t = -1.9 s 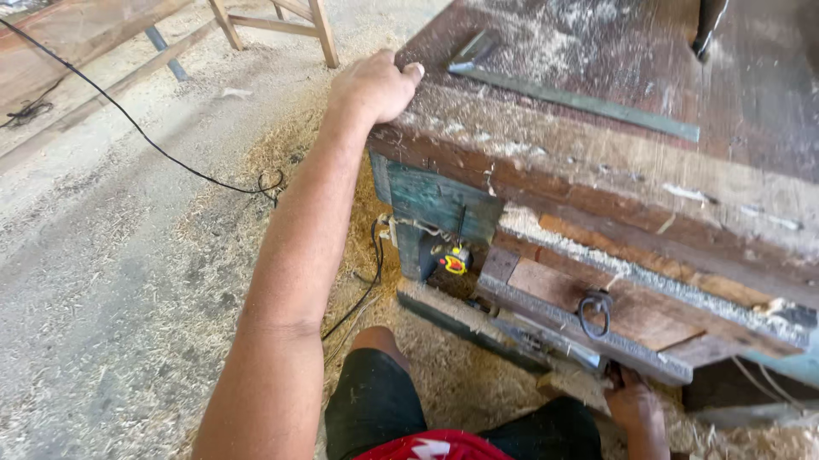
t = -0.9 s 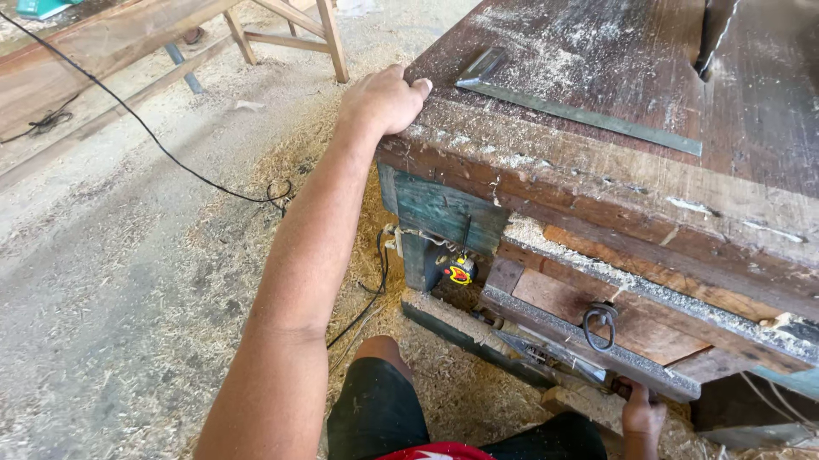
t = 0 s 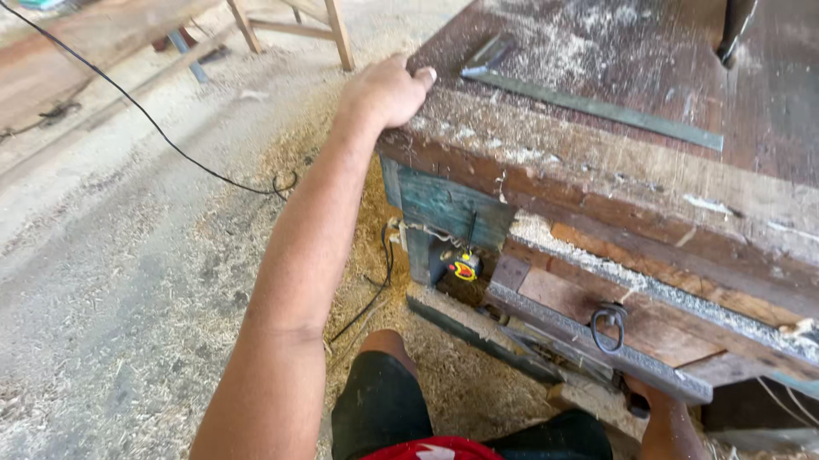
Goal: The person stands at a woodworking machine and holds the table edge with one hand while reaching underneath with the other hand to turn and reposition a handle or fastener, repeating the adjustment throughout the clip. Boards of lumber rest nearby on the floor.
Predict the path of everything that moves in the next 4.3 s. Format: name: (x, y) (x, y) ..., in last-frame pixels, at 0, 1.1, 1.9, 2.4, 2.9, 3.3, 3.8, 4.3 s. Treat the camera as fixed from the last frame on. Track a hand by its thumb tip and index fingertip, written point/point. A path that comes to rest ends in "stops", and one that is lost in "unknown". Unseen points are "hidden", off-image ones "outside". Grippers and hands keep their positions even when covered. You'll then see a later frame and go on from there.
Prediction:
left hand: (431, 71)/(403, 74) (431, 72)/(399, 65) (436, 68)/(401, 55) (432, 68)/(398, 66) (432, 69)/(397, 54) (433, 73)/(408, 67) (427, 79)/(404, 71) (430, 80)/(404, 77)
right hand: (616, 362)/(629, 356) (625, 405)/(627, 362) (631, 383)/(641, 366) (652, 376)/(649, 378) (623, 361)/(636, 372) (625, 365)/(633, 370) (646, 377)/(639, 378) (650, 379)/(636, 392)

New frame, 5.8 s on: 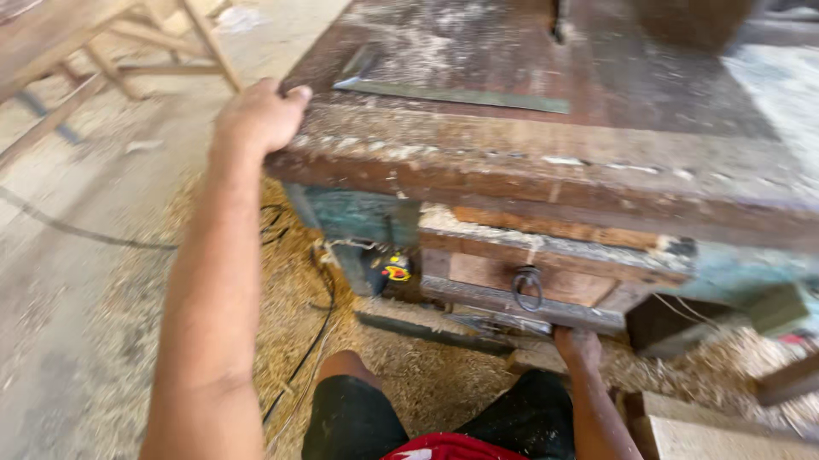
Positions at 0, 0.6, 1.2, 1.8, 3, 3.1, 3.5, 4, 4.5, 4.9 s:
black metal crank handle: (559, 332) (576, 342) (574, 336) (571, 339) (575, 339) (575, 342) (574, 339) (578, 335) (574, 342) (576, 342)
left hand: (310, 88)/(286, 94) (306, 90)/(280, 93) (302, 91)/(281, 107) (305, 90)/(281, 98) (305, 91)/(273, 86) (304, 92)/(279, 95) (304, 92)/(275, 93) (307, 90)/(270, 83) (305, 90)/(280, 92) (306, 90)/(277, 91)
right hand: (561, 317)/(566, 314) (574, 315)/(569, 310) (591, 311)/(581, 301) (606, 327)/(585, 331) (609, 325)/(577, 316) (609, 323)/(579, 313) (607, 317)/(580, 313) (601, 314)/(580, 321) (586, 321)/(577, 339) (570, 310)/(570, 319)

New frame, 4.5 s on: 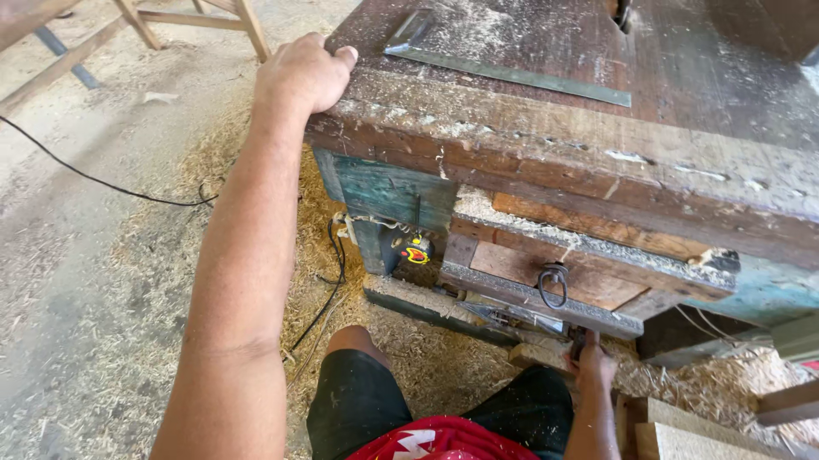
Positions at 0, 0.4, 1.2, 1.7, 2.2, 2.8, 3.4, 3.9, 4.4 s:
right hand: (594, 322)/(582, 339) (579, 309)/(577, 319) (606, 326)/(597, 305) (613, 336)/(595, 322) (585, 304)/(570, 329) (598, 326)/(594, 309) (595, 327)/(589, 315) (593, 338)/(590, 319) (575, 310)/(572, 323)

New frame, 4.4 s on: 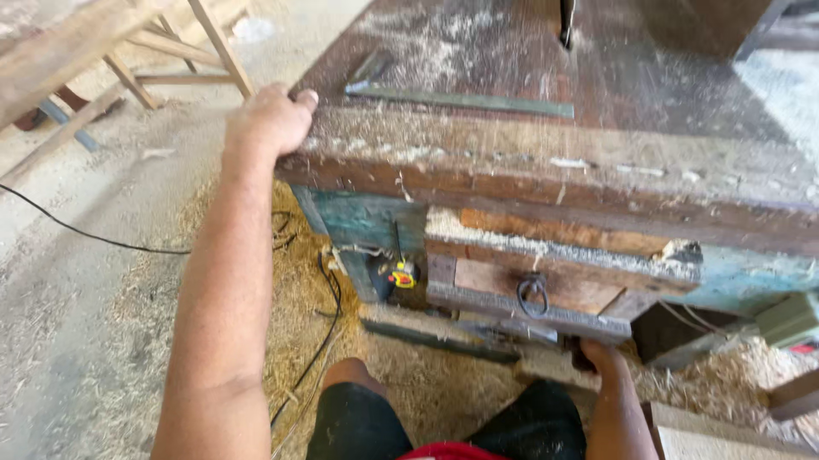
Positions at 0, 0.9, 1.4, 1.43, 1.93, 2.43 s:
left hand: (309, 96)/(291, 108) (309, 98)/(275, 88) stops
right hand: (575, 320)/(573, 333) (591, 337)/(587, 322) (588, 343)/(588, 327) (582, 343)/(589, 328) (565, 321)/(572, 317) (560, 325)/(566, 317)

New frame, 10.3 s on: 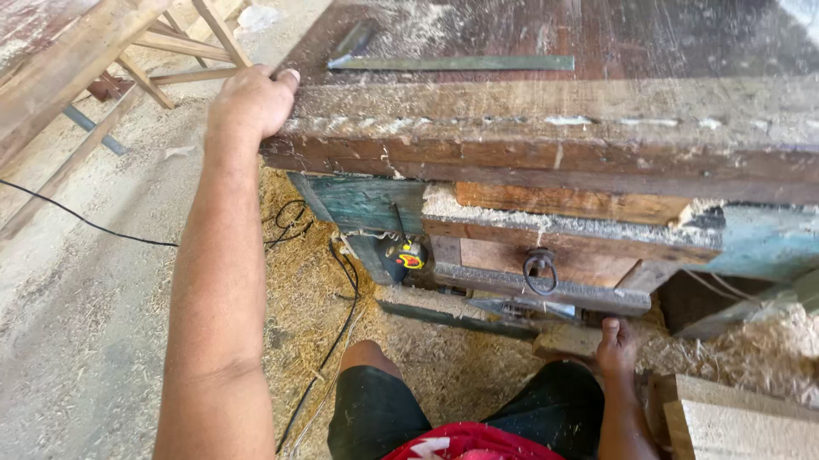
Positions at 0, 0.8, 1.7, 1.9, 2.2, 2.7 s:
left hand: (293, 73)/(266, 82) (289, 76)/(269, 81) (283, 72)/(266, 72) (274, 75)/(254, 72) (279, 77)/(264, 76) (292, 72)/(275, 70)
right hand: (606, 313)/(598, 301) (626, 297)/(617, 283) (589, 298)/(586, 305) (589, 302)/(577, 306) (618, 299)/(612, 288) (620, 314)/(603, 303)

